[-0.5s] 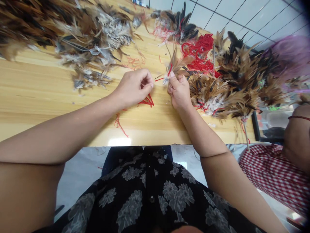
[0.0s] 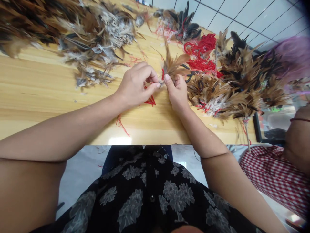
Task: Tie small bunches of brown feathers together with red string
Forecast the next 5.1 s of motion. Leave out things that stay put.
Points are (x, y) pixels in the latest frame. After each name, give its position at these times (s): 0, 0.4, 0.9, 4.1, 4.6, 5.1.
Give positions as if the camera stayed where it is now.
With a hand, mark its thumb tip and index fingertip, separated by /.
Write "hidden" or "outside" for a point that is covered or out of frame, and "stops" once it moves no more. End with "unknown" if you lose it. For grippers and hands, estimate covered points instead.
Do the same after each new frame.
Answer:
small brown feather bunch: (169, 67) (172, 66) (170, 68) hidden (161, 65) (160, 60)
short red string: (163, 76) (165, 75) (164, 77) (167, 83) (162, 78) (155, 72)
left hand: (161, 85)/(151, 83) (159, 84)/(152, 83) (156, 85)/(151, 87) (159, 90)/(159, 89) (161, 84)/(157, 85) (159, 79)/(153, 76)

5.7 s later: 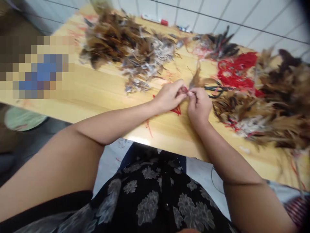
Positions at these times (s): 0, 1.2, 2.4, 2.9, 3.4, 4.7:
small brown feather bunch: (195, 82) (192, 95) (194, 97) (194, 95) (192, 77) (192, 80)
short red string: (186, 91) (189, 94) (192, 95) (188, 91) (183, 88) (193, 90)
left hand: (182, 95)/(185, 94) (189, 97)/(184, 97) (199, 89)/(182, 95) (197, 104)/(186, 102) (188, 95)/(179, 88) (182, 94)/(185, 93)
right hand: (190, 91)/(186, 95) (194, 87)/(188, 95) (200, 87)/(193, 97) (185, 95)/(184, 97) (185, 92)/(184, 94) (188, 93)/(189, 88)

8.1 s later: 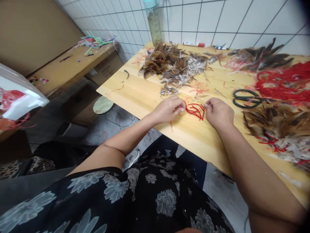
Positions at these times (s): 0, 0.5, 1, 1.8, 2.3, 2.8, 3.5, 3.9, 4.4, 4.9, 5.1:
thin brown feather bunch: hidden hidden hidden hidden hidden hidden hidden hidden (171, 78) (176, 78) (184, 82)
left hand: (179, 108)/(183, 110) (185, 101)/(189, 102) (194, 99)/(197, 101) (194, 94)/(189, 93) (192, 95)/(195, 98) (186, 94)/(189, 95) (170, 72)/(167, 73) (168, 78)/(169, 78) (171, 84)/(171, 86) (180, 85)/(176, 82) (186, 86)/(181, 84)
right hand: (207, 105)/(204, 106) (208, 104)/(204, 103) (200, 106)/(200, 100) (206, 103)/(207, 97) (208, 102)/(208, 99) (211, 102)/(210, 97) (213, 104)/(210, 101) (209, 107)/(206, 106) (211, 107)/(207, 105) (211, 103)/(210, 101) (209, 103)/(209, 98)

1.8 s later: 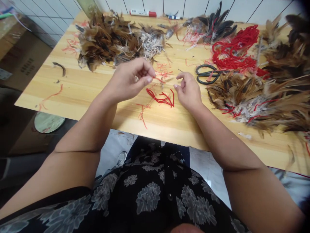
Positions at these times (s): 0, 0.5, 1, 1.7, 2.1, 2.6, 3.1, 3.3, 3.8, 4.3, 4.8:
thin brown feather bunch: hidden hidden hidden hidden hidden (127, 64) (132, 62) (143, 66) (151, 71) (159, 75) (161, 68)
left hand: (156, 80)/(151, 80) (157, 81)/(161, 83) (150, 81)/(153, 82) (123, 55)/(120, 57) (125, 64)/(125, 64) (129, 72)/(131, 74) (140, 71)/(135, 68) (147, 71)/(141, 69) (146, 70)/(146, 70) (159, 78)/(150, 80) (158, 72)/(154, 72)
right hand: (174, 86)/(174, 80) (176, 84)/(175, 81) (179, 84)/(177, 79) (180, 86)/(178, 83) (178, 89)/(175, 89) (179, 90)/(176, 88) (179, 85)/(177, 83) (177, 86)/(176, 80) (178, 88)/(174, 81) (156, 79)/(158, 82) (159, 75)/(159, 82)

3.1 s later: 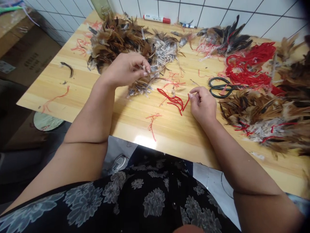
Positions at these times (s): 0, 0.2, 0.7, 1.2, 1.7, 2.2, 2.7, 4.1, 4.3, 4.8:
thin brown feather bunch: (144, 70) (155, 74) (163, 80) (171, 85) (174, 78) (179, 76) (182, 73) (173, 84) (178, 77) (178, 80)
left hand: (152, 79)/(146, 75) (159, 80)/(153, 77) (157, 78)/(157, 78) (171, 89)/(162, 89) (172, 83)/(167, 81) (163, 74)/(154, 74) (153, 86)/(152, 86) (168, 84)/(168, 81) (164, 74)/(163, 72) (171, 85)/(170, 87)
right hand: (189, 96)/(188, 93) (187, 96)/(187, 90) (188, 99)/(185, 90) (168, 89)/(168, 91) (171, 84)/(169, 90) (174, 82)/(171, 90) (176, 82)/(172, 88) (163, 88)/(168, 92) (167, 85)/(171, 91) (173, 90)/(172, 92)

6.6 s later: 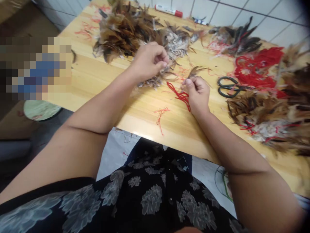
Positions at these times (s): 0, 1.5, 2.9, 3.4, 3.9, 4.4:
thin brown feather bunch: (193, 72) (194, 71) (189, 73) (184, 76) (178, 66) (178, 68)
left hand: (170, 70)/(162, 65) (192, 66)/(175, 64) (189, 77)/(179, 72) (185, 85)/(178, 82) (187, 70)/(174, 74) (190, 76)/(177, 79)
right hand: (185, 75)/(182, 85) (187, 75)/(181, 84) (174, 80)/(180, 89) (171, 86)/(177, 92) (171, 85)/(174, 87) (172, 84)/(175, 88)

